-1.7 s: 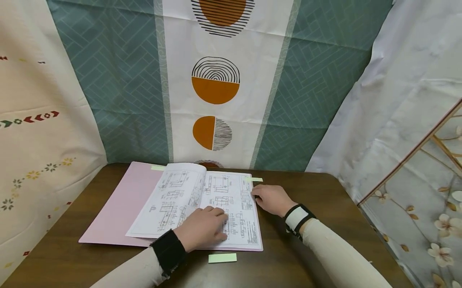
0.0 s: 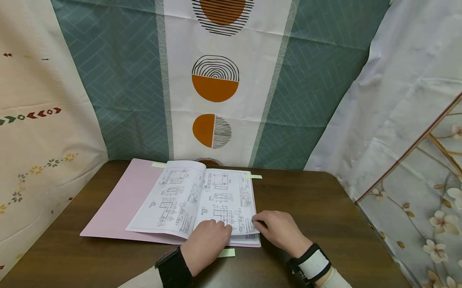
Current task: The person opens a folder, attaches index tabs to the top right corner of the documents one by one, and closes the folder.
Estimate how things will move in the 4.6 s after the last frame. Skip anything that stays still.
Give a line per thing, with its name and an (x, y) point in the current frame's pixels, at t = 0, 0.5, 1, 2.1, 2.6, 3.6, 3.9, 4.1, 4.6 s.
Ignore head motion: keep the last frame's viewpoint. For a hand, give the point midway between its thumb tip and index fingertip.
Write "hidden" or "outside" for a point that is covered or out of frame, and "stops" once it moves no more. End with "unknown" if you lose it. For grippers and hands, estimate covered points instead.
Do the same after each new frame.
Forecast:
technical drawing sheet: (227, 200) (228, 199) (228, 197) (228, 189) (212, 190) (194, 183) (190, 182) (178, 191) (173, 196)
left hand: (220, 237) (219, 234) (222, 231) (211, 221) (192, 222) (183, 223) (187, 223) (193, 222) (206, 220)
right hand: (252, 224) (253, 218) (254, 213) (249, 227) stops

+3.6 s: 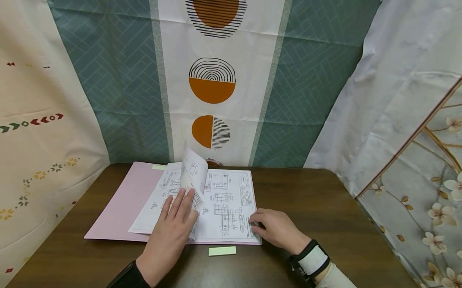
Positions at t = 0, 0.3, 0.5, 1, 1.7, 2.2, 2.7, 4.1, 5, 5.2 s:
technical drawing sheet: (192, 182) (188, 181) (177, 191) (173, 196) stops
left hand: (183, 222) (187, 223) (193, 221) (207, 220) (200, 219) (199, 218) (199, 217) (214, 252) stops

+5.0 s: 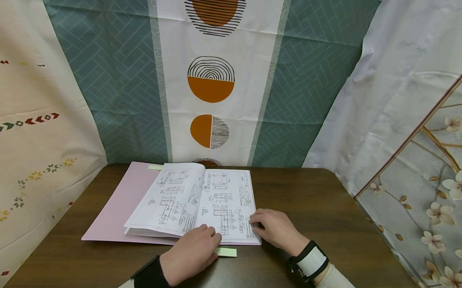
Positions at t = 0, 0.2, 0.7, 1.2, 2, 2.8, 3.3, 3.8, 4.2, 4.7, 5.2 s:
green sticky tab pad: (226, 252) (228, 252) (228, 251) (227, 241) (228, 216) (227, 217) (227, 216) (228, 217) (229, 220) (231, 224) (229, 228)
left hand: (214, 252) (215, 253) (215, 252) (218, 242) (219, 219) (220, 219) (220, 219) (220, 219) (222, 222) (222, 226) (223, 229)
right hand: (249, 227) (249, 227) (249, 227) (249, 228) (234, 216) (229, 221) (231, 220) (231, 216) stops

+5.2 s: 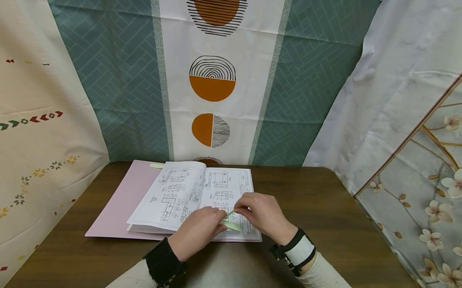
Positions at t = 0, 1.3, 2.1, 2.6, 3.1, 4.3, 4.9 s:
green sticky tab pad: (230, 226) (226, 245) (225, 248) stops
green index tab: (230, 214) (236, 208) (236, 210) (235, 211) (238, 210) (251, 176) (248, 174)
left hand: (224, 226) (219, 246) (214, 250) (215, 251) (211, 225) (206, 219) (206, 219)
right hand: (233, 213) (241, 208) (239, 211) (239, 211) (241, 210) (253, 177) (252, 173)

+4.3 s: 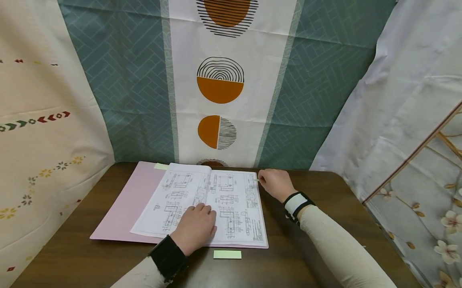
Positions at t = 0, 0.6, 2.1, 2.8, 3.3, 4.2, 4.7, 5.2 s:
left hand: (212, 223) (212, 223) (213, 222) (242, 195) (250, 189) (250, 183) (250, 188) (250, 184)

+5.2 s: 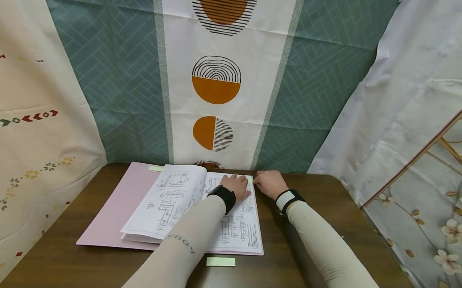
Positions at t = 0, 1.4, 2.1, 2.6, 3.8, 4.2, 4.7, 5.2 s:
green index tab: (252, 180) (257, 184) (257, 184) (257, 184) (257, 184) (258, 181) (232, 148) (202, 141)
technical drawing sheet: (235, 218) (235, 218) (235, 218) (226, 218) (225, 211) (224, 206) (212, 201) (202, 188)
left hand: (247, 188) (219, 238) (219, 247) (220, 249) (219, 236) (211, 229) (198, 221) (195, 213)
right hand: (253, 183) (250, 221) (249, 236) (249, 244) (253, 238) (244, 245) stops

